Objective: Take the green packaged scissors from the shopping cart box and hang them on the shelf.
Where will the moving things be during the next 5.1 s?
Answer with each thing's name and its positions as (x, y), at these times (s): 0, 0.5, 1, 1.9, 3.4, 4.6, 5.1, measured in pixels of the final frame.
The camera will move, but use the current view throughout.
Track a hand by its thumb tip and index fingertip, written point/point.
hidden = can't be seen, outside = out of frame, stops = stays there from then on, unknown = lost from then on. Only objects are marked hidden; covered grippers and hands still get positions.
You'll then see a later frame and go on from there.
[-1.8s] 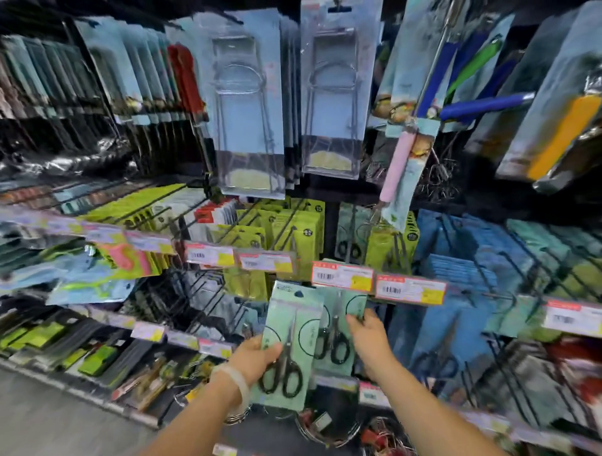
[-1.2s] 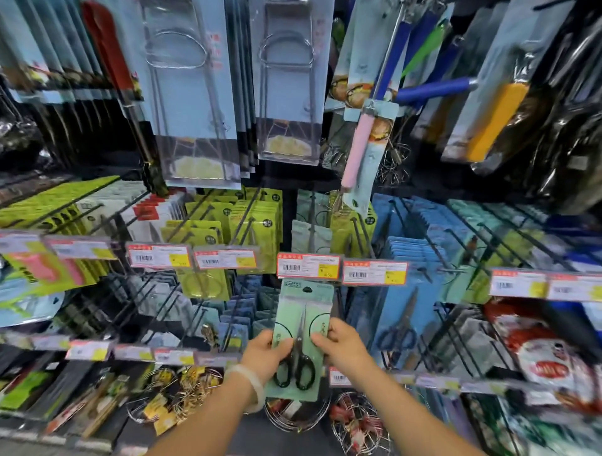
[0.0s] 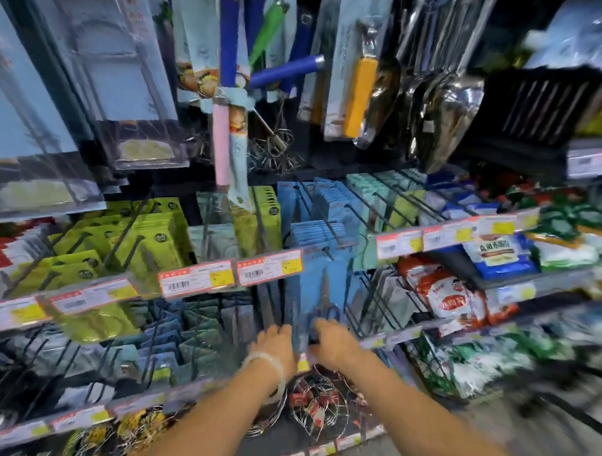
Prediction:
left hand: (299, 356)/(286, 329) (575, 378)/(562, 348) outside outside outside outside outside
right hand: (313, 345)/(317, 329) (601, 391)/outside outside outside outside outside outside

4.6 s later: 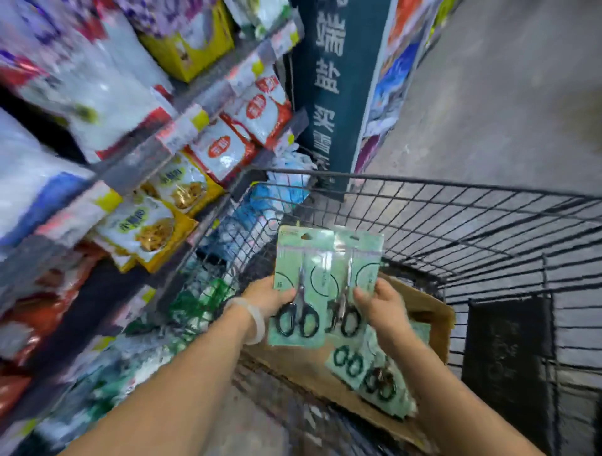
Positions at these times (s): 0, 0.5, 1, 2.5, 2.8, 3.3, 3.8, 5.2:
green packaged scissors: (301, 287) outside hidden hidden hidden hidden hidden hidden
green packaged scissors: (354, 284) outside hidden hidden hidden hidden hidden hidden
left hand: (295, 291)/(290, 287) outside unknown
right hand: (351, 290)/(356, 292) outside unknown

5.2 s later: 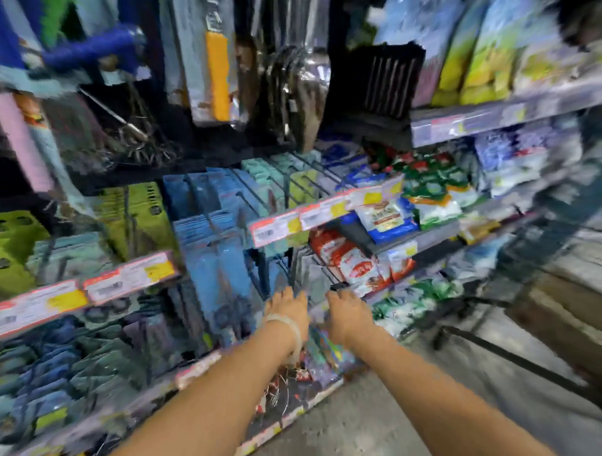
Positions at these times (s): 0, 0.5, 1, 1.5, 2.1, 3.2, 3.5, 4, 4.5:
green packaged scissors: hidden hidden (601, 346) (601, 346) (601, 346) (598, 345) (594, 345) (589, 315) (590, 247)
left hand: (301, 321)/(299, 285) (541, 315)/(534, 287) outside outside (579, 322)/(566, 315) (588, 347)/(586, 346) (582, 348)/(583, 344) (582, 315)/(576, 318) (582, 248)/(583, 251)
right hand: (321, 318)/(329, 293) (589, 333)/(599, 314) outside outside outside outside outside outside outside

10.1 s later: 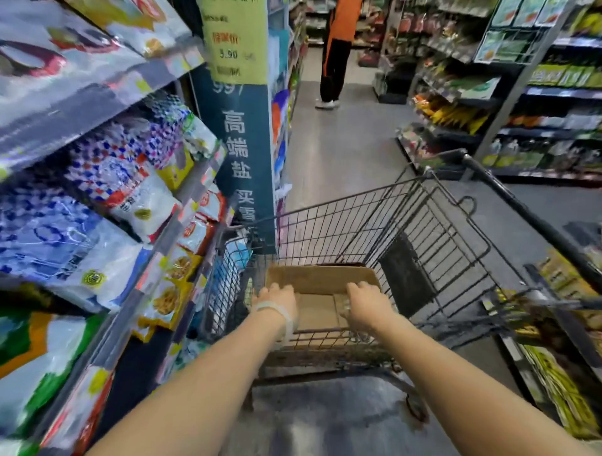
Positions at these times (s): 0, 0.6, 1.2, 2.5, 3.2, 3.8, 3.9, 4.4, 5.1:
green packaged scissors: hidden (356, 302) (340, 314) (316, 314) (272, 260) hidden hidden hidden hidden
green packaged scissors: hidden (364, 284) (364, 308) (339, 312) (299, 246) outside outside hidden hidden
left hand: (292, 312)/(285, 290) (310, 300)/(303, 295) (342, 334)/(330, 331) (310, 326)/(309, 328) (262, 271)/(252, 278) outside unknown
right hand: (340, 308)/(349, 288) (348, 300)/(355, 290) (350, 318)/(362, 318) (338, 320)/(343, 318) (299, 258)/(297, 252) outside outside unknown

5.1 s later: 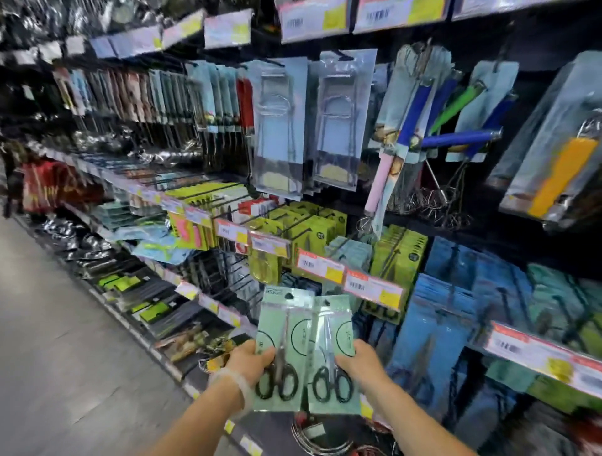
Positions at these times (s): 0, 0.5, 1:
green packaged scissors: (283, 349) (268, 316) (287, 331)
green packaged scissors: (333, 354) (316, 310) (331, 262)
left hand: (275, 349)/(274, 355) (258, 312)/(257, 319) (278, 329)/(280, 329)
right hand: (333, 356)/(333, 352) (328, 308)/(330, 310) (301, 322)/(303, 337)

